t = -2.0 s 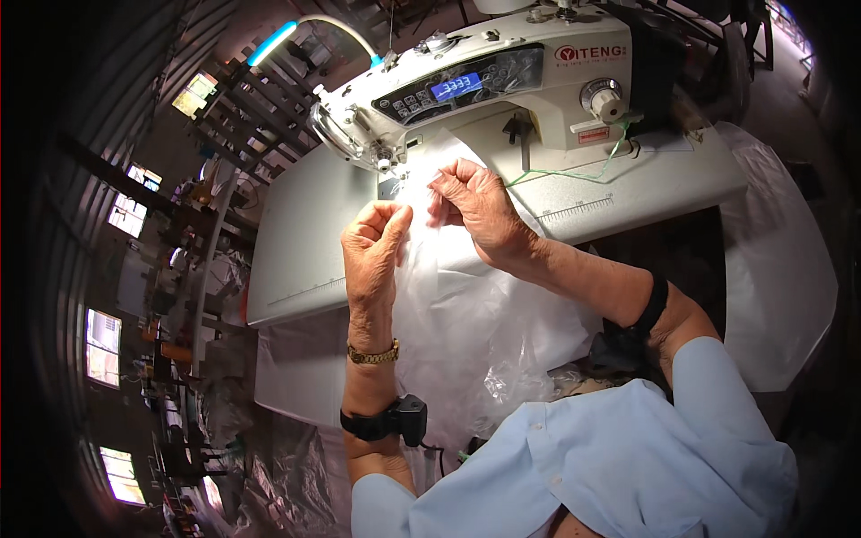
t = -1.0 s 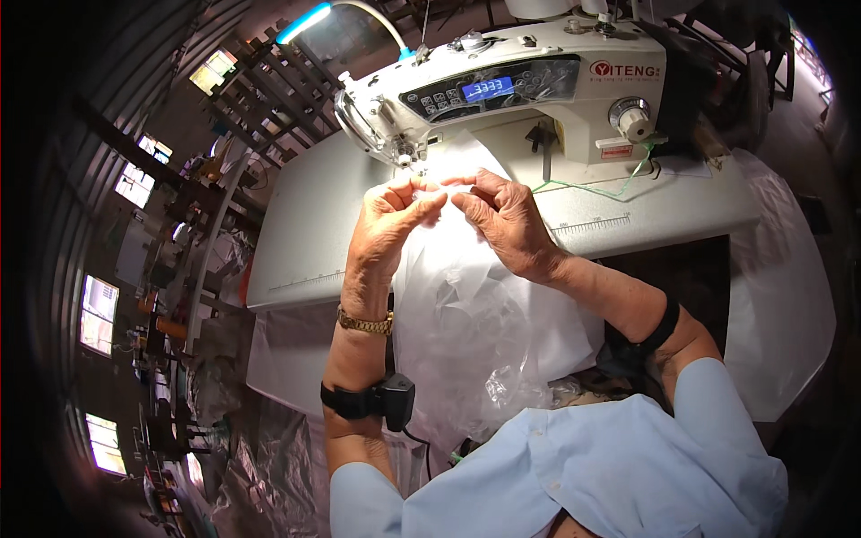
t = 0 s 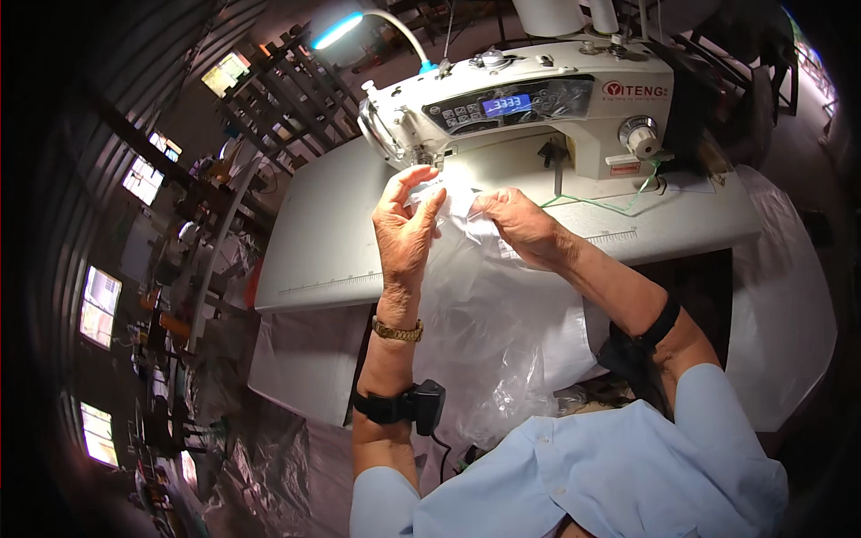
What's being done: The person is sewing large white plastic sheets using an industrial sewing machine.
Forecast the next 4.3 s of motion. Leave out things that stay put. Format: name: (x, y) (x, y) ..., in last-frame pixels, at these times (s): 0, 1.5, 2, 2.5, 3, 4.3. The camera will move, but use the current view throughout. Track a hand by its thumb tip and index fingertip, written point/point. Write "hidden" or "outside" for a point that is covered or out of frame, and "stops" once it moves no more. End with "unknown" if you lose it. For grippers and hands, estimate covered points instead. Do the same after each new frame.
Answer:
white woven plastic sheet: (518, 309) (517, 313) (501, 313) (498, 313) (499, 313) (492, 328)
clear plastic sheet: (478, 323) (477, 305) (449, 310) (454, 314) (453, 315) (457, 333)
left hand: (443, 190)/(429, 171) (432, 180)/(447, 195) (393, 179)/(409, 195) (425, 185)/(427, 188) (450, 201)/(445, 196) (429, 203)/(439, 209)
right hand: (469, 202)/(454, 215) (466, 193)/(476, 206) (463, 191)/(477, 206) (455, 202)/(466, 211) (457, 199)/(468, 207) (452, 237)/(454, 227)

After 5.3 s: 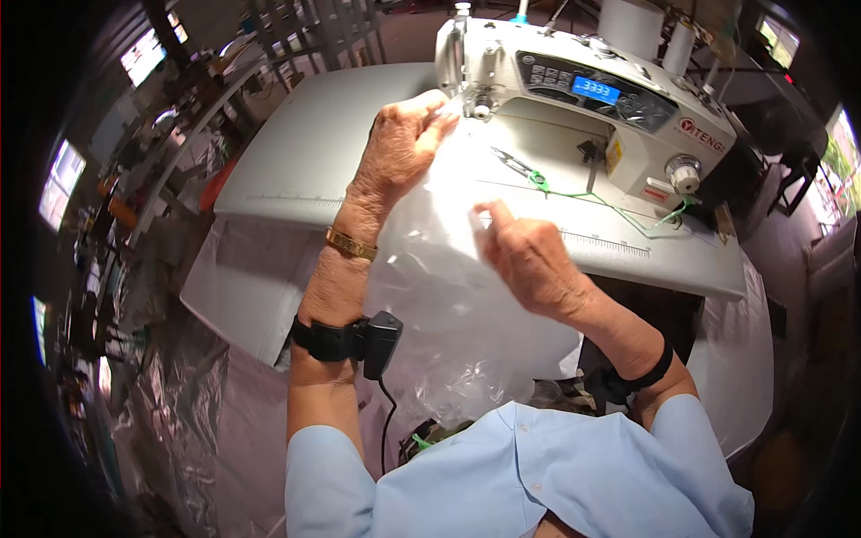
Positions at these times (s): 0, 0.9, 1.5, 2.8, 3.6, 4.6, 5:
white woven plastic sheet: (498, 303) (504, 264) (498, 285) (481, 274) (482, 264) (489, 335) (489, 335)
clear plastic sheet: (437, 289) (440, 302) (428, 307) (405, 301) (407, 305) (353, 345) (334, 358)
left hand: (457, 121)/(449, 126) (449, 158)/(437, 160) (464, 193)/(463, 166) (448, 184)/(458, 159) (437, 166)/(436, 154) (295, 478)/(286, 469) (275, 503)/(265, 503)
right hand: (487, 237)/(480, 217) (463, 184)/(462, 174) (465, 174)/(465, 167) (471, 170)/(473, 167) (466, 171)/(470, 173) (431, 293)/(433, 292) (378, 339)/(372, 342)

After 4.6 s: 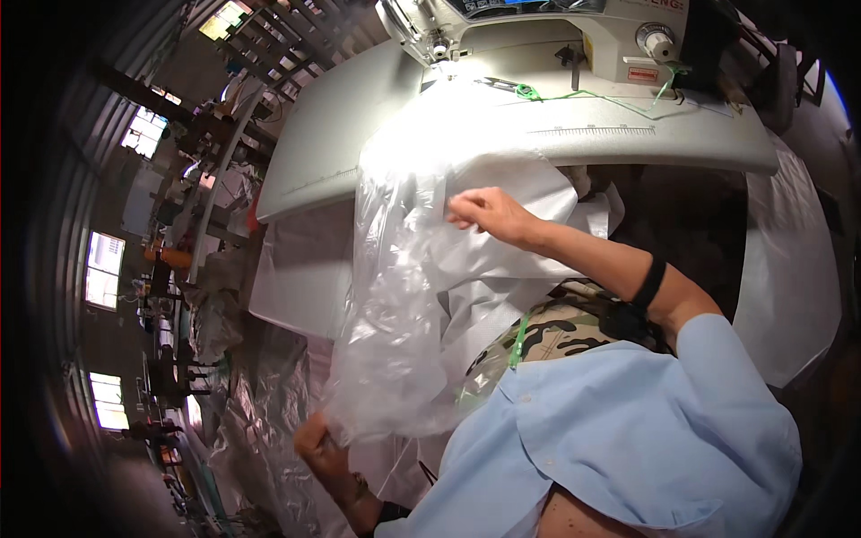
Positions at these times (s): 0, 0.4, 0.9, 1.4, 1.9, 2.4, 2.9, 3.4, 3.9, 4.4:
white woven plastic sheet: (498, 249) (498, 249) (498, 249) (498, 249) (513, 222) (478, 243) (490, 256) (415, 234) (380, 205) (378, 216)
clear plastic sheet: (390, 282) (376, 300) (416, 297) (424, 273) (417, 256) (406, 229) (410, 240) (376, 193) (323, 225) (368, 237)
left hand: (349, 418)/(342, 412) (342, 457)/(332, 459) (361, 361)/(361, 340) (403, 276)/(402, 278) (402, 280)/(407, 281) (426, 268)/(429, 270) (461, 290)/(466, 296) (354, 283)/(358, 284) (390, 299)/(392, 291) (447, 321)/(447, 306)
right hand: (451, 219)/(459, 222) (408, 270)/(406, 276) (460, 292)/(461, 297) (470, 291)/(470, 297) (568, 192)/(581, 189) (510, 287)/(524, 286) (473, 375)/(490, 363) (442, 245)/(446, 219) (390, 297)/(377, 281) (467, 138)/(448, 133)

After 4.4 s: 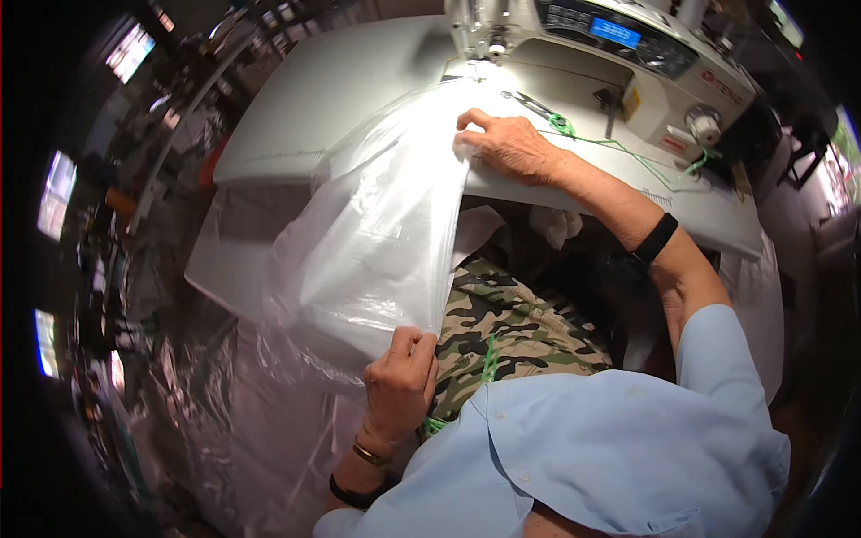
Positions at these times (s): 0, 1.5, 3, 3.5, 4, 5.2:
white woven plastic sheet: (390, 235) (419, 154) (412, 221) (376, 233) (398, 255) (465, 273)
clear plastic sheet: (350, 242) (352, 199) (341, 222) (256, 146) (308, 180) (364, 262)
left hand: (428, 356)/(432, 341) (446, 207)/(449, 198) (380, 325)/(373, 328) (220, 333)/(175, 350) (339, 337)/(332, 336) (434, 343)/(430, 350)
right hand: (482, 152)/(464, 142) (460, 142)/(462, 106) (459, 269)/(448, 265) (500, 301)/(485, 299) (488, 292)/(487, 303) (437, 328)/(434, 336)

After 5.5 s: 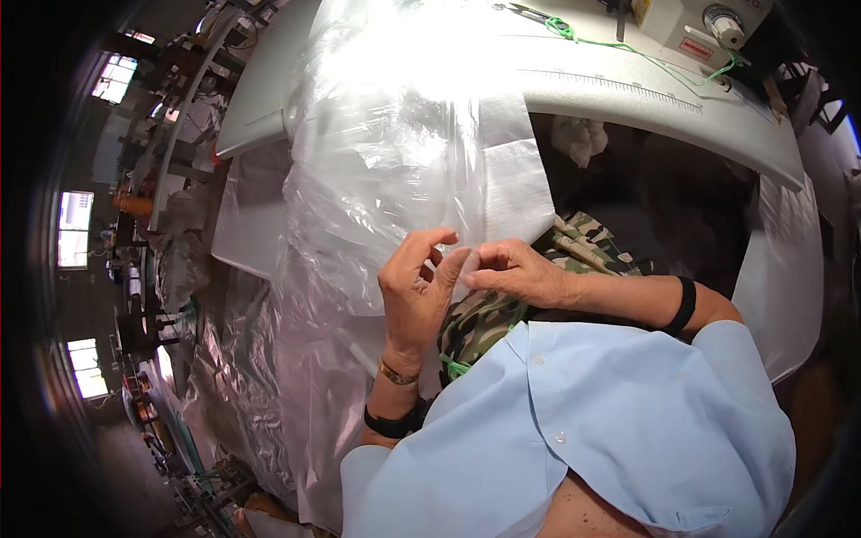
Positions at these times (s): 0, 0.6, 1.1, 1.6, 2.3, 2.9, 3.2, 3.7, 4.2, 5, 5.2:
white woven plastic sheet: (464, 188) (464, 188) (459, 184) (437, 192) (408, 175) (401, 156) (394, 156) (382, 143) (406, 112) (423, 55) (425, 85)
clear plastic sheet: (383, 195) (375, 198) (369, 177) (372, 182) (354, 147) (355, 162) (359, 178) (347, 166) (362, 121) (346, 90) (335, 102)
left hand: (464, 250)/(447, 231) (447, 233)/(446, 231) (462, 231)/(465, 229) (480, 236)/(478, 240) (386, 243)/(385, 232) (448, 271)/(451, 254) (461, 270)/(463, 248) (446, 274)/(447, 228) (452, 241)/(462, 224) (454, 84)/(457, 92) (450, 51)/(450, 59)
right hand: (468, 284)/(469, 291) (481, 295)/(474, 280) (519, 211)/(520, 209) (495, 287)/(505, 279) (445, 186)/(444, 178) (479, 198)/(480, 185) (483, 69)/(471, 63) (464, 70)/(453, 60) (454, 56)/(455, 46) (451, 55)/(448, 24) (452, 46)/(446, 23)

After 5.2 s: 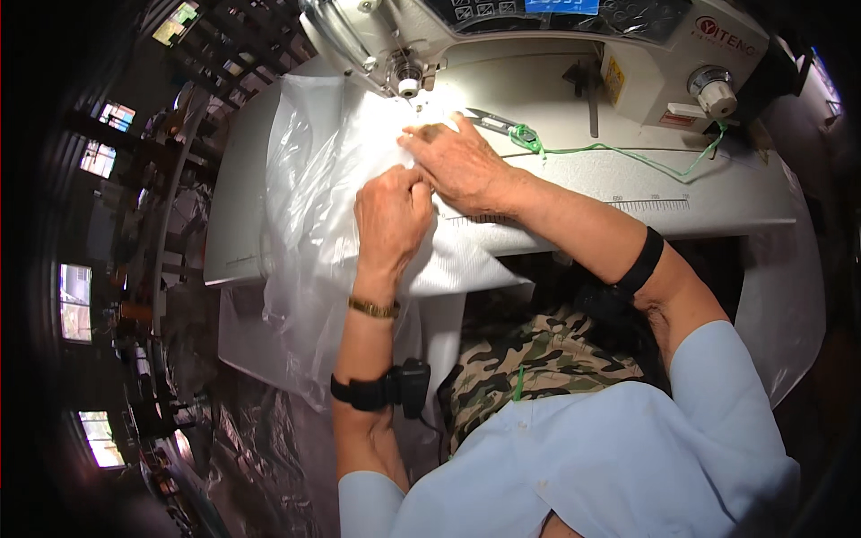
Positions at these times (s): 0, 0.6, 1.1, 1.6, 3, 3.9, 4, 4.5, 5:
white woven plastic sheet: (397, 229) (424, 288) (424, 288) (424, 288) (409, 376) (382, 354) (383, 354) (379, 362) (385, 286)
clear plastic sheet: (312, 235) (333, 306) (349, 328) (375, 342) (352, 358) (341, 354) (342, 357) (341, 361) (330, 295)
left hand: (416, 186)/(418, 191) (427, 348)/(403, 330) (379, 376)/(382, 364) (449, 398)/(443, 365) (444, 405)/(446, 404) (472, 408)/(470, 403) (475, 407)/(473, 400) (467, 421)/(459, 395) (460, 389)/(466, 373)
right hand: (418, 172)/(407, 141) (486, 327)/(482, 308) (413, 374)/(414, 376) (455, 444)/(462, 431) (475, 466)/(475, 457) (471, 271)/(459, 266) (457, 216)/(440, 214) (445, 203)/(429, 198) (428, 192)/(419, 169)

